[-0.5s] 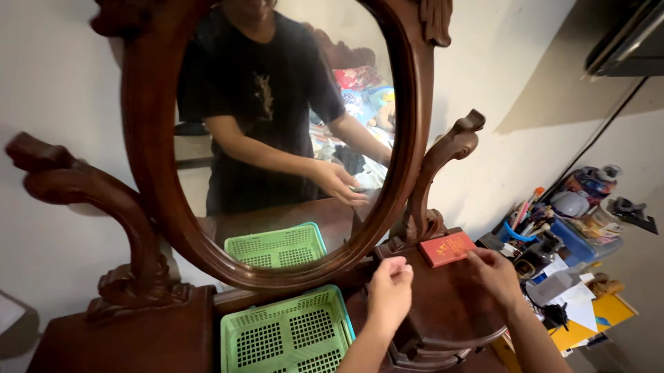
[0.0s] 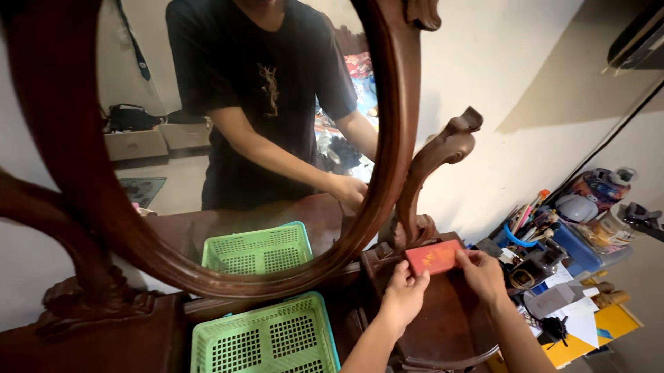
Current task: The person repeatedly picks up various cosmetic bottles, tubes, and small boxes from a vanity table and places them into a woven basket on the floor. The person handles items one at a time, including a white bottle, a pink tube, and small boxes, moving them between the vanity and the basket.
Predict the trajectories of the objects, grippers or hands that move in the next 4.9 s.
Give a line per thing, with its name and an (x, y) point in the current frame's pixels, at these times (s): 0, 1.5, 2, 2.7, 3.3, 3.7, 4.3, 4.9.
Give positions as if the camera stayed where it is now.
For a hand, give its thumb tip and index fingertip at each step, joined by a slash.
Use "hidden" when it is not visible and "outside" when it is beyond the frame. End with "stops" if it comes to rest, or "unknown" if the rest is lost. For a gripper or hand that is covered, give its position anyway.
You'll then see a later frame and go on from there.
small red box with gold lettering: (435, 258) outside outside outside outside outside outside outside
left hand: (426, 272)/(415, 260) outside outside outside outside outside outside outside
right hand: (459, 252)/(461, 255) outside outside outside outside outside outside outside

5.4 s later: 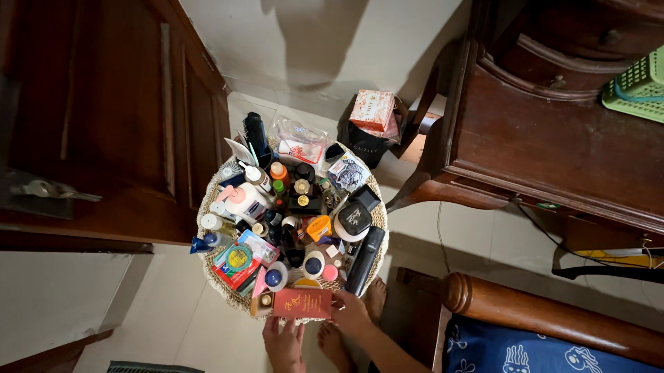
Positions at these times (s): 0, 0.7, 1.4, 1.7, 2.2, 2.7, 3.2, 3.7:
left hand: (291, 316)/(275, 310) (287, 316)/(285, 310) (305, 231)/(306, 226) (351, 186)/(351, 183) (456, 140)/(453, 145) (347, 166)/(345, 159) (198, 196)/(202, 194) (196, 230)/(192, 220)
right hand: (327, 307)/(327, 297) (329, 307)/(333, 306) (370, 262)/(367, 261) (421, 236)/(409, 234) (564, 208)/(541, 210) (444, 185)/(438, 177) (336, 208)/(331, 201) (264, 210)/(266, 207)

